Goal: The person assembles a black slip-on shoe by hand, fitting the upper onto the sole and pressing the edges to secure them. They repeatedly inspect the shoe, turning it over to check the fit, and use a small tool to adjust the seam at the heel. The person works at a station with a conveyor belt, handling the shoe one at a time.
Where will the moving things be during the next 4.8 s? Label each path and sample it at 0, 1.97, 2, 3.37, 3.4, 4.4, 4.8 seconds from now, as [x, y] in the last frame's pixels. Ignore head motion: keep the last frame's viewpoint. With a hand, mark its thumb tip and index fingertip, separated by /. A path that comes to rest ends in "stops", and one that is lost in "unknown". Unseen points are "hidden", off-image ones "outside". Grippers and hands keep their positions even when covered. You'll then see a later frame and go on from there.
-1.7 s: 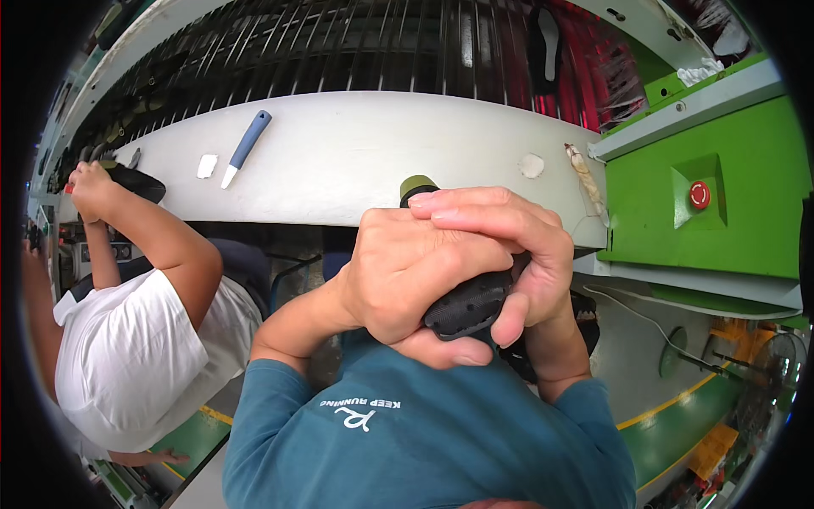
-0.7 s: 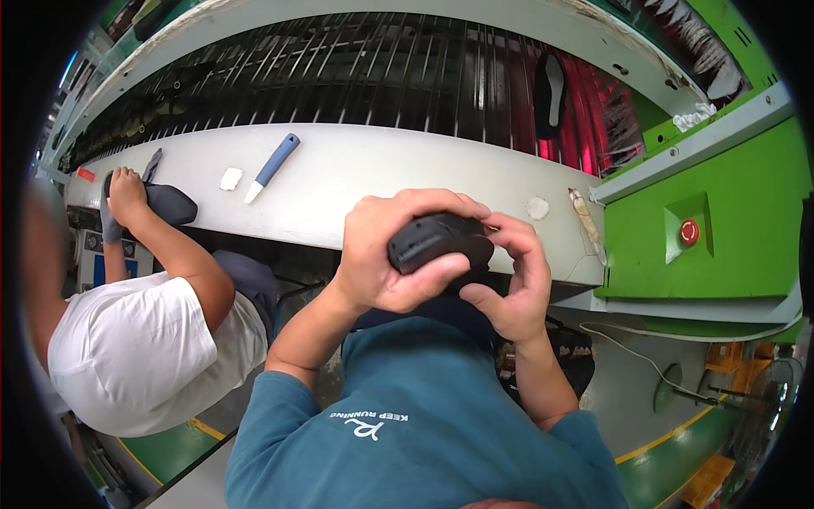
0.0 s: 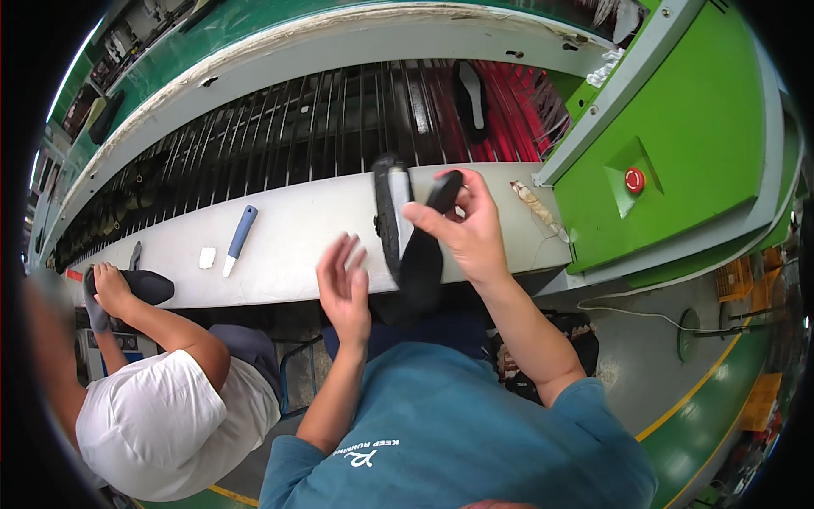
olive and black shoe upper on a last: [393, 219] [349, 219] [348, 219] [330, 217] [330, 219] [318, 240] [319, 217]
black shoe sole: [426, 244] [379, 218] [378, 218] [369, 231] [369, 233] [368, 266] [361, 254]
left hand: [361, 267]/[333, 237] [267, 165]/[331, 140] [267, 164]/[331, 139] [342, 203]/[324, 165] [340, 209]/[323, 168] [328, 242]/[306, 194] [346, 223]/[313, 171]
right hand: [409, 209]/[437, 176] [345, 212]/[372, 164] [346, 211]/[372, 163] [350, 250]/[362, 193] [349, 252]/[361, 195] [340, 243]/[341, 222] [353, 220]/[357, 201]

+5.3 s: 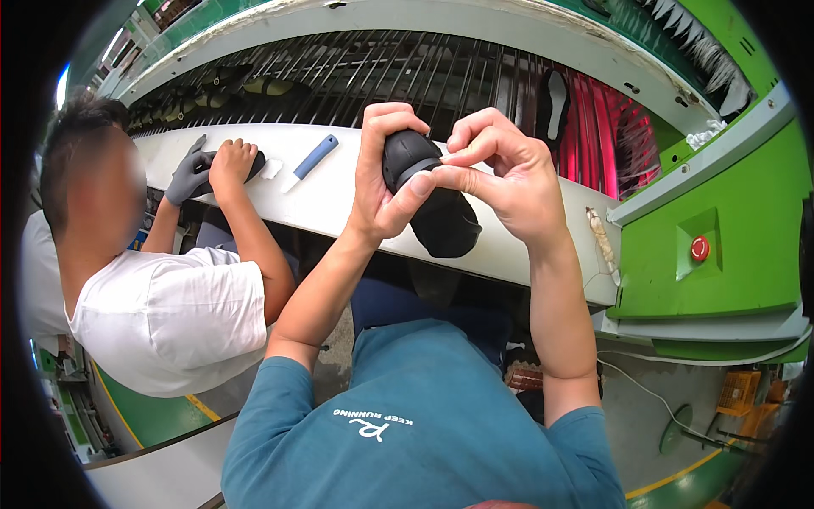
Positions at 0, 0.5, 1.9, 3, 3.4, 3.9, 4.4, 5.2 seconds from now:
olive and black shoe upper on a last: [410, 163] [392, 176] [413, 228] [431, 226] [437, 226] [442, 221] [446, 217] [458, 189]
black shoe sole: [441, 214] [440, 215] [419, 255] [437, 252] [436, 258] [446, 251] [458, 240] [471, 210]
left hand: [435, 180]/[418, 124] [400, 188]/[387, 139] [390, 255]/[373, 225] [411, 259]/[397, 223] [451, 248]/[446, 203] [448, 237]/[443, 207] [446, 239]/[442, 207] [479, 206]/[472, 163]
right hand: [437, 180]/[453, 170] [411, 180]/[421, 167] [441, 254]/[460, 237] [459, 247]/[476, 225] [464, 243]/[472, 226] [463, 230]/[462, 205] [483, 213]/[475, 192] [520, 157]/[511, 159]

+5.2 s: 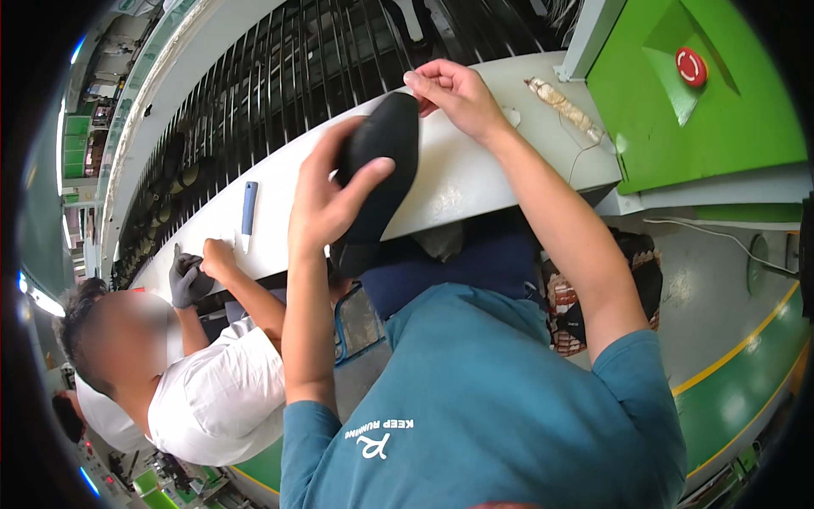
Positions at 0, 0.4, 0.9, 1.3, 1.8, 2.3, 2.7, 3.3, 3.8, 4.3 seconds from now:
olive and black shoe upper on a last: [351, 165] [382, 144] [359, 134] [371, 145] [369, 145] [358, 148] [351, 148] [356, 141] [353, 143] [352, 159]
black shoe sole: [379, 176] [382, 174] [358, 161] [370, 174] [372, 174] [361, 177] [356, 177] [360, 173] [355, 172] [357, 183]
left hand: [380, 168]/[353, 127] [321, 205]/[314, 191] [299, 188]/[306, 181] [307, 197]/[306, 184] [327, 185]/[315, 171] [348, 177]/[335, 155] [344, 169]/[333, 154] [339, 156]/[336, 150] [267, 153]/[326, 152] [252, 206]/[319, 173]
right hand: [406, 79]/[405, 85] [410, 102]/[405, 93] [410, 132]/[400, 104] [427, 148]/[423, 120] [421, 146]/[417, 117] [376, 170]/[369, 123] [367, 155]/[365, 121] [378, 148]/[382, 114] [382, 151]/[387, 112] [385, 162]/[382, 121]

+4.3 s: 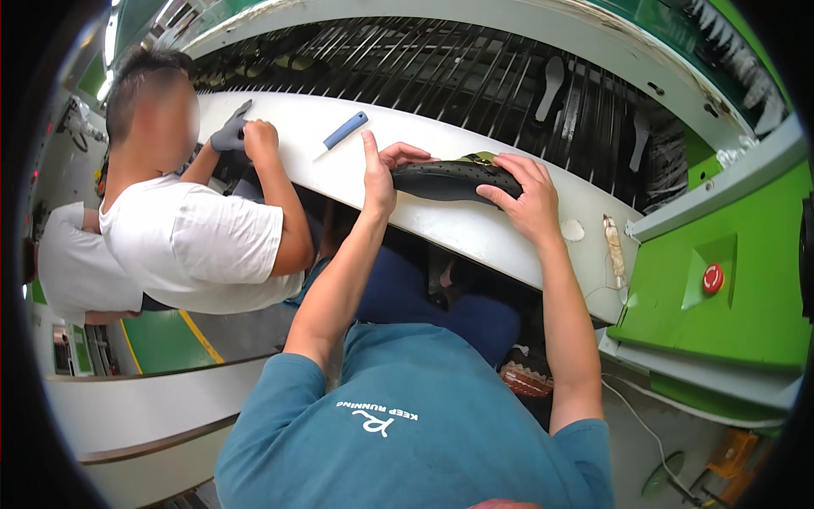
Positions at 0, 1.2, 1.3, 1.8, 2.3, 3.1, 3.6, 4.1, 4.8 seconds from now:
olive and black shoe upper on a last: [458, 168] [445, 173] [432, 169] [479, 156] hidden outside stops
black shoe sole: [452, 187] [456, 164] [443, 161] [490, 159] hidden outside stops
left hand: [363, 132]/[425, 156] [396, 141]/[429, 132] [392, 140]/[421, 130] [433, 106]/[463, 106] [458, 186]/[452, 182] [477, 182]/[469, 185] [464, 184]/[458, 183] [453, 181]/[449, 180] [469, 181]/[462, 181]
right hand: [480, 191]/[499, 163] [506, 167]/[526, 162] [495, 164]/[511, 168] [520, 204]/[518, 185] unknown

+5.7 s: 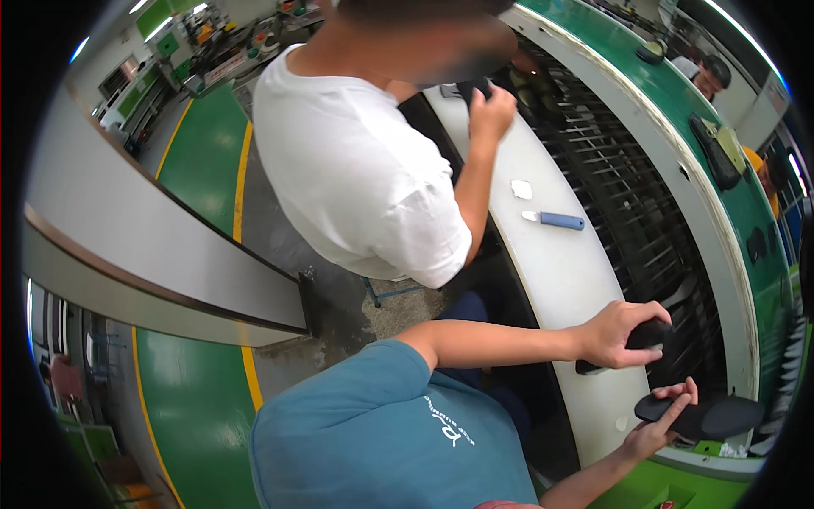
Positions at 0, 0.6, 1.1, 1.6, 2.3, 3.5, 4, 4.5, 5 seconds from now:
olive and black shoe upper on a last: [630, 344] [603, 355] [605, 335] [626, 303] [621, 323] [610, 331] [608, 337] [579, 362] [584, 360]
black shoe sole: [702, 416] [642, 418] [616, 387] [622, 357] [628, 365] [623, 370] [619, 373] [605, 395] [604, 394]
left hand: [655, 354]/[667, 319] [647, 376]/[663, 355] [652, 353]/[662, 347] [657, 257]/[670, 319] [649, 270]/[667, 337] [657, 326]/[664, 339] [651, 345]/[662, 346] [632, 387]/[643, 376] [637, 381]/[652, 372]
right hand: [688, 396]/[686, 379] [632, 416]/[623, 395] [609, 395]/[609, 375] [630, 358]/[622, 352] [632, 366]/[620, 364] [627, 368]/[615, 369] [620, 374]/[606, 380] [589, 399]/[591, 396] [596, 395]/[599, 389]

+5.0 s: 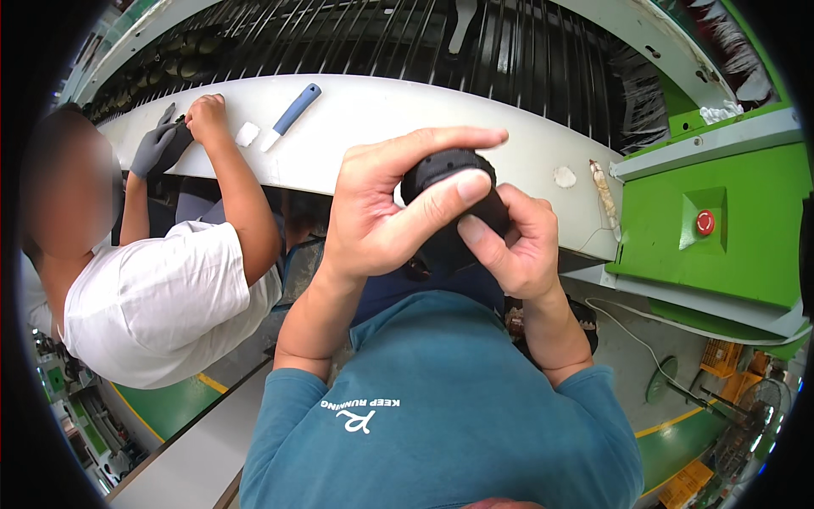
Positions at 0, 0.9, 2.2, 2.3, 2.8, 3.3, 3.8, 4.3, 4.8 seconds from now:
olive and black shoe upper on a last: [443, 185] [445, 155] [377, 183] [374, 188] [394, 198] [386, 205] [393, 210] [416, 202] [442, 197]
black shoe sole: [458, 227] [492, 134] [384, 223] [381, 228] [379, 243] [378, 247] [382, 260] [407, 274] [469, 254]
left hand: [469, 180]/[489, 140] [454, 35]/[493, 55] [337, 213]/[358, 157] [354, 222]/[354, 169] [352, 229]/[351, 195] [365, 240]/[337, 209] [375, 246]/[355, 221] [433, 265]/[434, 220] [492, 241]/[492, 195]
right hand: [459, 229]/[462, 215] [481, 66]/[478, 88] [394, 208]/[410, 200] [387, 212]/[407, 206] [383, 233]/[409, 221] [382, 240]/[412, 228] [396, 246]/[427, 231] [446, 248]/[473, 229] [492, 222]/[500, 213]

